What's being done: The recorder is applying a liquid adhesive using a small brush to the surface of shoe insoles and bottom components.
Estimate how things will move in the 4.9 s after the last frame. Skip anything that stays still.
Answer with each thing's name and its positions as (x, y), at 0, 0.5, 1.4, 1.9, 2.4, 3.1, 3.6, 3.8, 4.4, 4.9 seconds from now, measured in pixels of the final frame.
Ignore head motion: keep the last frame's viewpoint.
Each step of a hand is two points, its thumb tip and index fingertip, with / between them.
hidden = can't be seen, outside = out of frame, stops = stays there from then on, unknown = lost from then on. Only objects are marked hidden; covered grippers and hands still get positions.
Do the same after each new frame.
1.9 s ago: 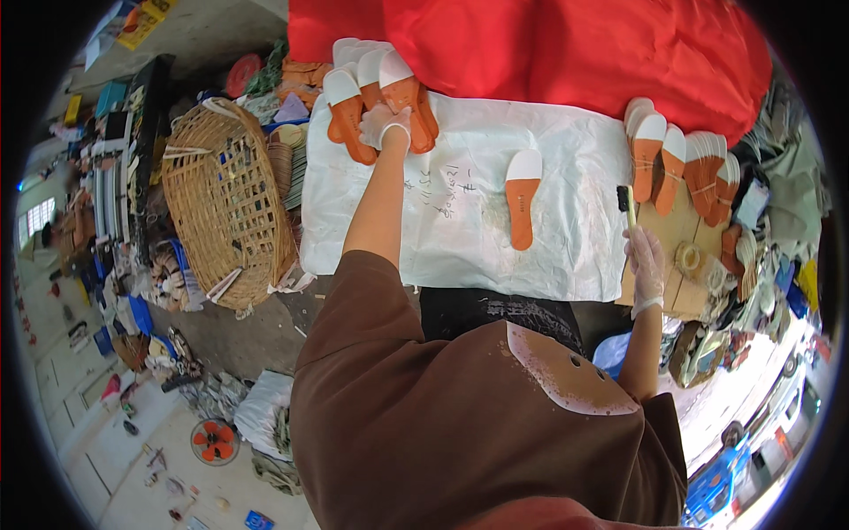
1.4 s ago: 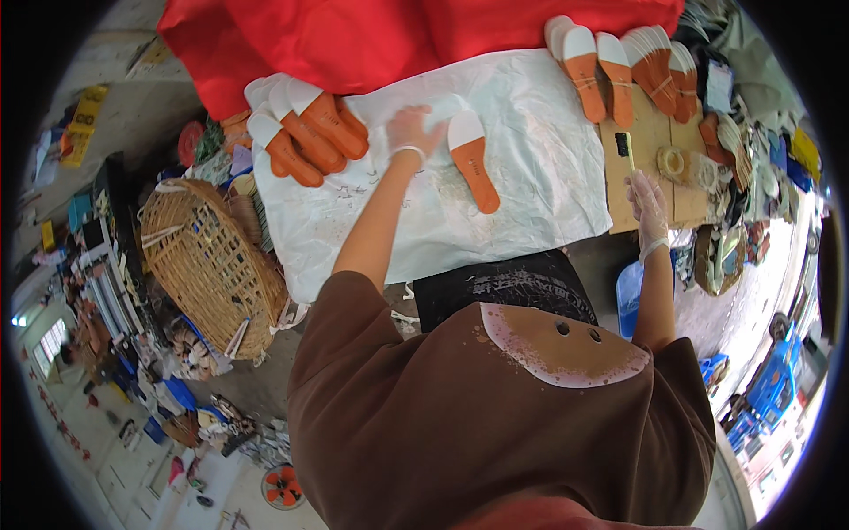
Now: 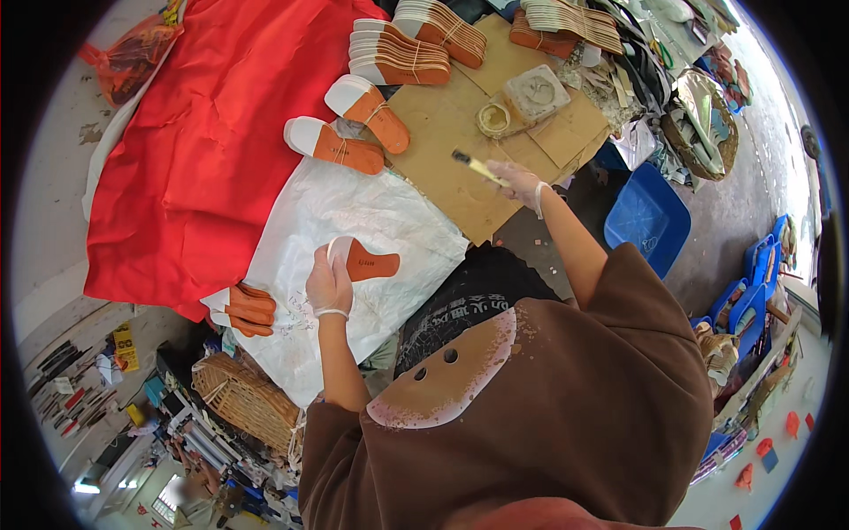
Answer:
orange and white insole: (362, 262) (401, 225) (352, 206) (379, 195) (335, 190) (409, 236) (395, 255) (387, 252) (363, 204) (338, 206)
small yellow brush with black bristles: (483, 170) (446, 168) (496, 170) (447, 164) (443, 183) (397, 190) (411, 190) (428, 232) (448, 146) (423, 183)
left hand: (337, 257)/(329, 246) (341, 180)/(346, 161) (263, 218)/(268, 195) (379, 263)/(329, 260) (349, 256)/(311, 253) (331, 203)/(341, 196) (320, 208)/(334, 202) (303, 210)/(319, 200) (341, 257)/(321, 247) (340, 248)/(325, 246)
right hand: (493, 163)/(489, 170) (463, 170)/(467, 167) (505, 173)/(506, 169) (460, 181)/(469, 176) (461, 189)/(459, 201) (416, 195)/(420, 206) (423, 190)/(429, 182) (444, 224)/(446, 212) (456, 166)/(464, 168) (438, 210)/(442, 205)

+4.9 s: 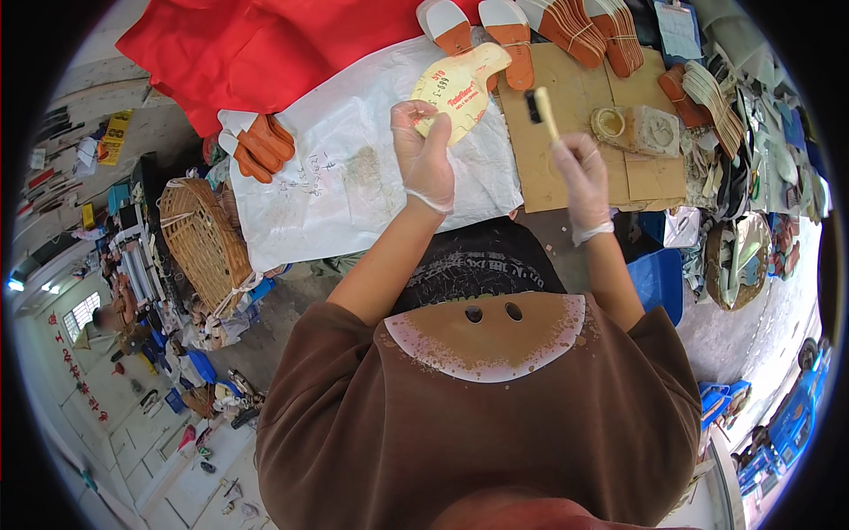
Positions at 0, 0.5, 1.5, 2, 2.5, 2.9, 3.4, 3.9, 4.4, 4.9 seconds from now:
orange and white insole: (460, 86) (485, 106) (483, 153) (474, 161) (463, 155) (464, 160) (443, 133) (418, 135) (428, 199) (392, 179)
small yellow brush with black bristles: (549, 122) (515, 84) (511, 117) (554, 84) (551, 104) (566, 91) (573, 84) (493, 143) (510, 165) (534, 178)
left hand: (444, 121)/(429, 110) (480, 116)/(475, 96) (480, 163)/(482, 162) (470, 169)/(470, 165) (459, 163)/(462, 160) (460, 167)/(462, 165) (429, 163)/(427, 159) (395, 151)/(395, 149) (386, 187)/(393, 175) (340, 165)/(343, 155)
right hand: (548, 152)/(551, 151) (492, 126)/(515, 101) (531, 119)/(542, 111) (556, 106)/(569, 102) (562, 121)/(573, 118) (569, 108)/(581, 105) (579, 106)/(583, 112) (508, 158)/(524, 160) (529, 170)/(541, 168) (548, 184)/(558, 170)

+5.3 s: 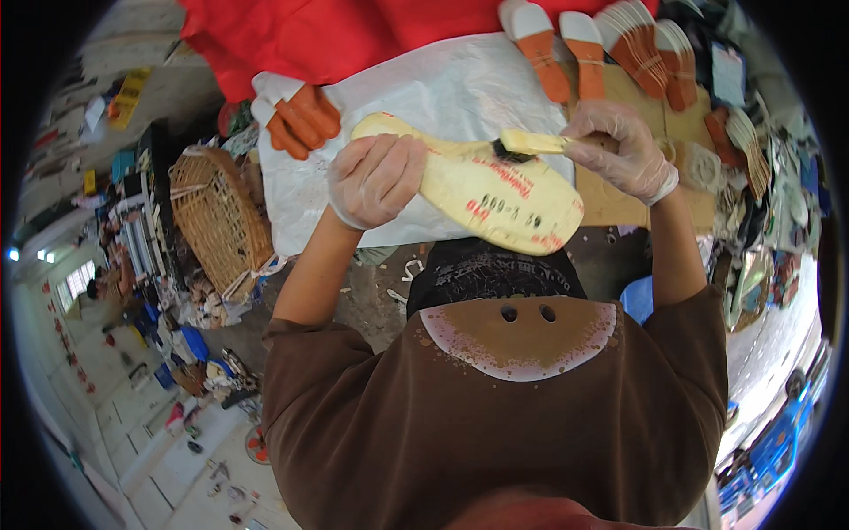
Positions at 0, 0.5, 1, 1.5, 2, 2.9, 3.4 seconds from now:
orange and white insole: (464, 180) (316, 149) (299, 112) (281, 117) stops
small yellow brush with black bristles: (544, 143) (533, 106) (507, 127) (486, 132) (606, 165) (651, 180) (647, 185)
left hand: (411, 160)/(420, 152) (320, 165)/(317, 166) (300, 118)/(301, 117) (291, 121)/(272, 131) (374, 91)/(350, 74) (542, 70)/(531, 62) (557, 80)/(546, 73)
right hand: (577, 156)/(582, 147) (544, 120)/(543, 128) (514, 135)/(519, 142) (499, 144)/(512, 149) (606, 182)/(611, 189) (643, 180)/(643, 187) (695, 217)/(679, 225)

